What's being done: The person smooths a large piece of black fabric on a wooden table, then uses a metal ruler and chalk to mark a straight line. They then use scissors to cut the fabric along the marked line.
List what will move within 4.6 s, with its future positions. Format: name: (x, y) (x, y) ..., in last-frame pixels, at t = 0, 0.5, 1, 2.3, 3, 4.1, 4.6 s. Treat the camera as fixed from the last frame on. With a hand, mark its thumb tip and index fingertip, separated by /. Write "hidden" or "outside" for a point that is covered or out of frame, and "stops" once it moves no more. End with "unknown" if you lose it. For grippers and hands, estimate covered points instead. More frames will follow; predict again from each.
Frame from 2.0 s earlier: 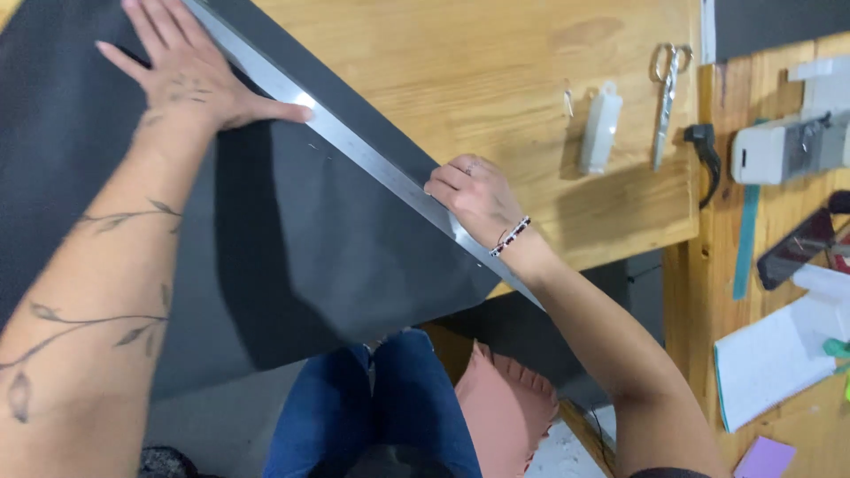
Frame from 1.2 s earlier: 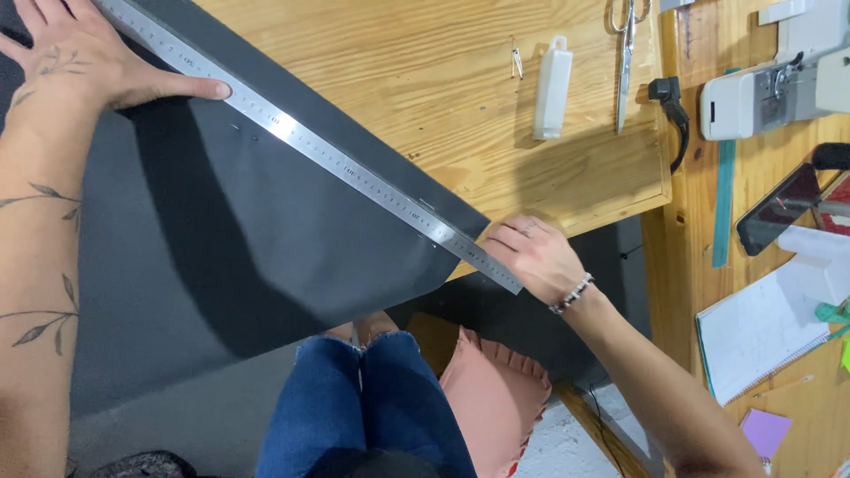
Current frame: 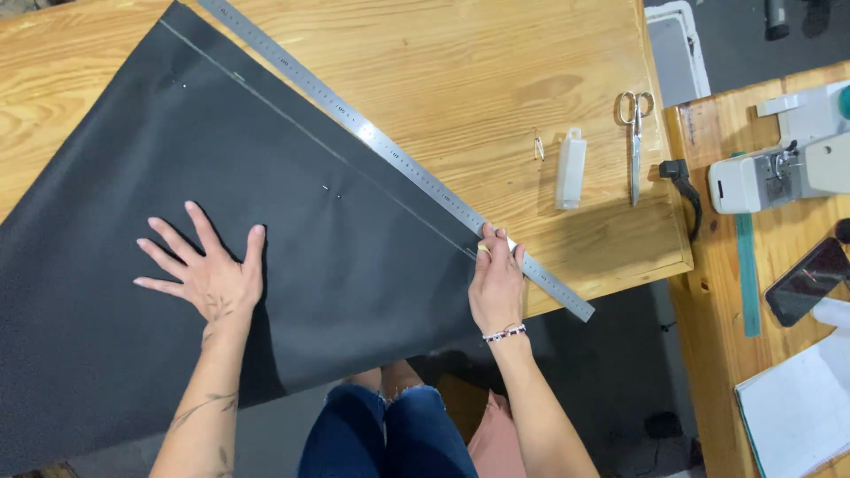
large black fabric: (199, 259) (241, 208) (182, 218) (10, 461) (10, 461) (117, 449) (128, 464)
long metal ruler: (375, 139) (432, 145) (490, 234) stops
small yellow chalk: (483, 248) (514, 218) (441, 279) stops
silver metal scissors: (635, 139) (635, 139) (632, 131) (393, 287) (397, 367) (399, 415) (400, 401)
translucent white plastic case: (571, 170) (571, 170) (596, 161) (576, 198) stops
left hand: (257, 222)/(184, 199) (256, 167)/(182, 114) (287, 237)/(226, 193) (395, 283)/(407, 279) (393, 355)/(412, 351) (377, 374)/(380, 376) (380, 375)/(380, 383)
right hand: (485, 251)/(481, 248) (509, 219)/(518, 213) (634, 171)/(647, 166) (441, 281)/(450, 263) (401, 417)/(404, 401) (372, 468)/(389, 456) (377, 455)/(398, 438)

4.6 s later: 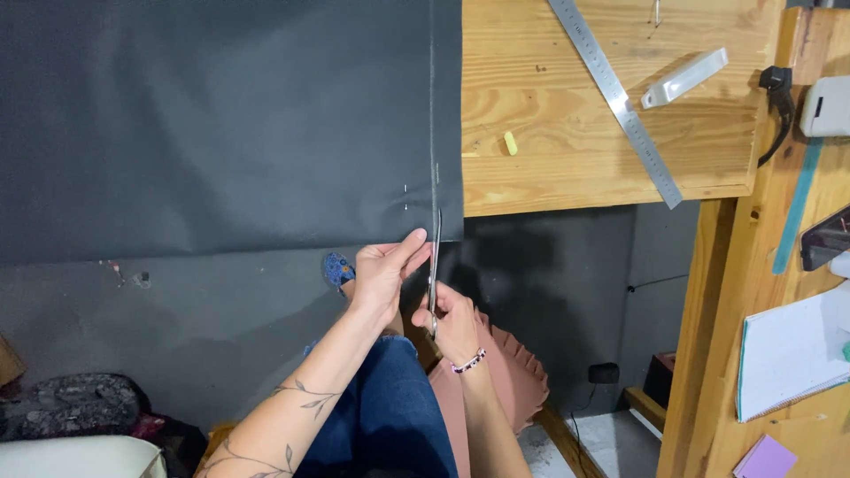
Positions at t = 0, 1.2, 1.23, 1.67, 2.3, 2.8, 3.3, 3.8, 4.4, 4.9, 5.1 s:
large black fabric: (228, 126) (220, 114) (220, 115) (222, 118) (222, 119) (225, 133) (225, 132) (238, 144) (246, 141) stops
silver metal scissors: (434, 272) (435, 255) (435, 256) (433, 258) (433, 247) (430, 258) (426, 293) (457, 268) (446, 259) (439, 258) (443, 244)
left hand: (427, 233)/(422, 243) (426, 241)/(422, 245) (425, 242)/(421, 246) (423, 246)/(418, 245) (395, 245)/(385, 233) (390, 260)/(377, 239) (377, 253)/(380, 260) (404, 290)/(410, 302) (399, 346)/(406, 367) (440, 94)/(438, 32) (443, 97)/(444, 30)
right hand: (405, 319)/(421, 311) (404, 298)/(424, 301) (405, 296)/(424, 297) (401, 291)/(417, 304) (401, 282)/(417, 297) (399, 285)/(415, 311) (407, 329)/(409, 341) (442, 301)/(430, 300) (417, 286)/(428, 295) (410, 288)/(423, 303) (415, 276)/(416, 268)

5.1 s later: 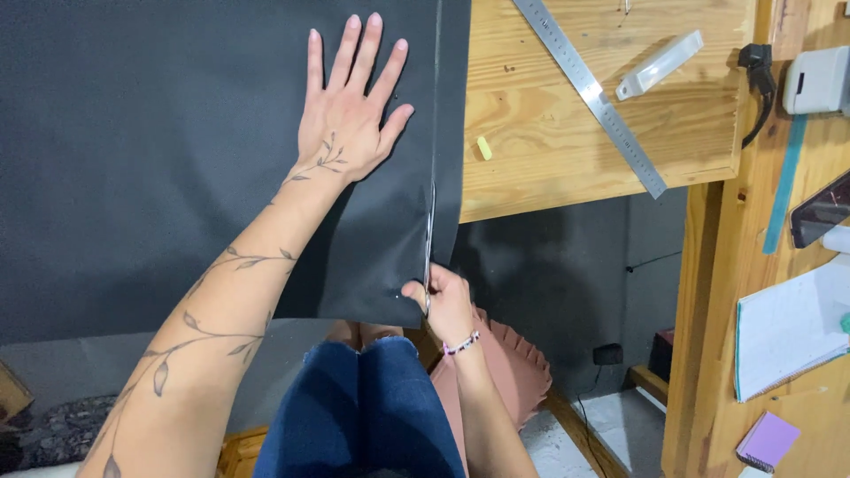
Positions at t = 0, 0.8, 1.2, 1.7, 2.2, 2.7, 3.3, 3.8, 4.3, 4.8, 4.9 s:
large black fabric: (226, 162) (223, 164) (223, 169) (224, 153) (229, 154) (231, 152) (233, 154) (237, 156) (245, 146) stops
silver metal scissors: (428, 252) (427, 248) (425, 254) (431, 249) (433, 255) (435, 250) (437, 243) (441, 238) (438, 242) stops
left hand: (413, 106)/(407, 39) (414, 142)/(413, 79) (414, 147)/(413, 85) (417, 171)/(416, 112) (419, 184)/(422, 128) (420, 196)/(424, 143) (423, 212)/(425, 159) (424, 234)/(426, 181) (444, 120)/(452, 70) (437, 149)/(446, 99) (436, 151)/(446, 101)
right hand: (401, 288)/(403, 277) (399, 282)/(408, 282) (397, 281)/(409, 300) (399, 278)/(413, 296) (398, 281)/(415, 303) (398, 276)/(414, 301) (402, 266)/(420, 293) (405, 263)/(423, 286) (410, 264)/(423, 295) stops

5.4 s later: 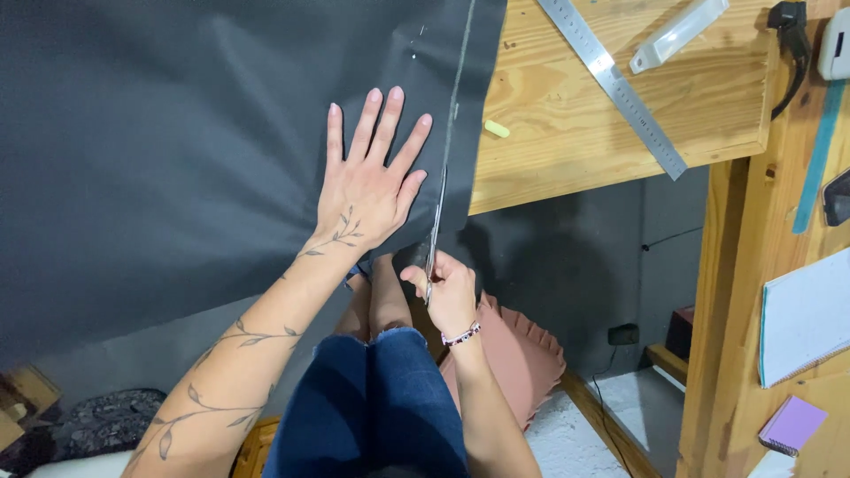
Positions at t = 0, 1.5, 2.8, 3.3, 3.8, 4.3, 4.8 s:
large black fabric: (228, 157) (230, 166) (223, 89) (225, 63) (218, 69) (216, 64) (227, 62)
silver metal scissors: (434, 236) (439, 230) (473, 153) (468, 150) (468, 119) (471, 99) (466, 79)
left hand: (424, 168)/(431, 113) (423, 214)/(428, 167) outside outside outside outside outside
right hand: (400, 266)/(420, 284) (401, 256)/(419, 282) (439, 196)/(465, 210) (431, 191)/(461, 203) (433, 157)/(457, 175) (439, 143)/(464, 149) (430, 122)/(450, 143)

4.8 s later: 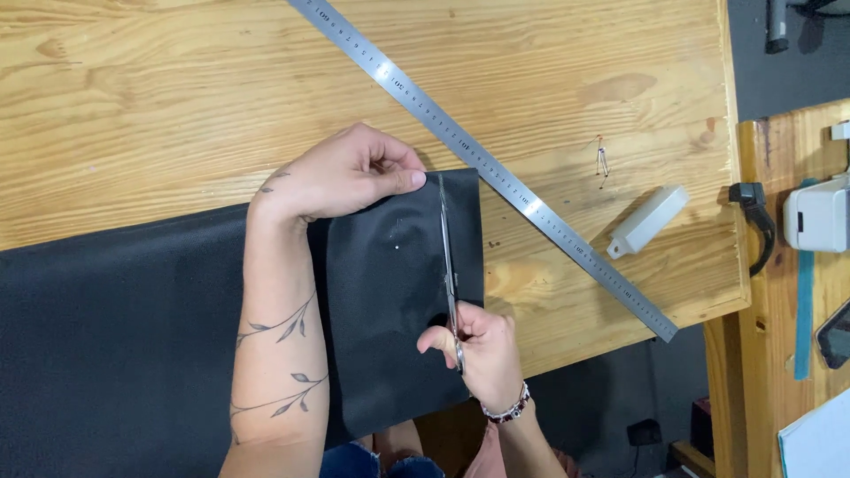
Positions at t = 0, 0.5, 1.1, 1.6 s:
large black fabric: (226, 339) (228, 339) (250, 332) (276, 329)
silver metal scissors: (452, 292) (447, 257) (461, 236) (544, 206)
left hand: (425, 178)/(415, 201) (428, 176)/(429, 189) (454, 169)/(421, 159) (454, 185)/(430, 181)
right hand: (420, 333)/(440, 357) (409, 293)/(432, 315) (422, 263)/(441, 298) (516, 244)/(550, 261)

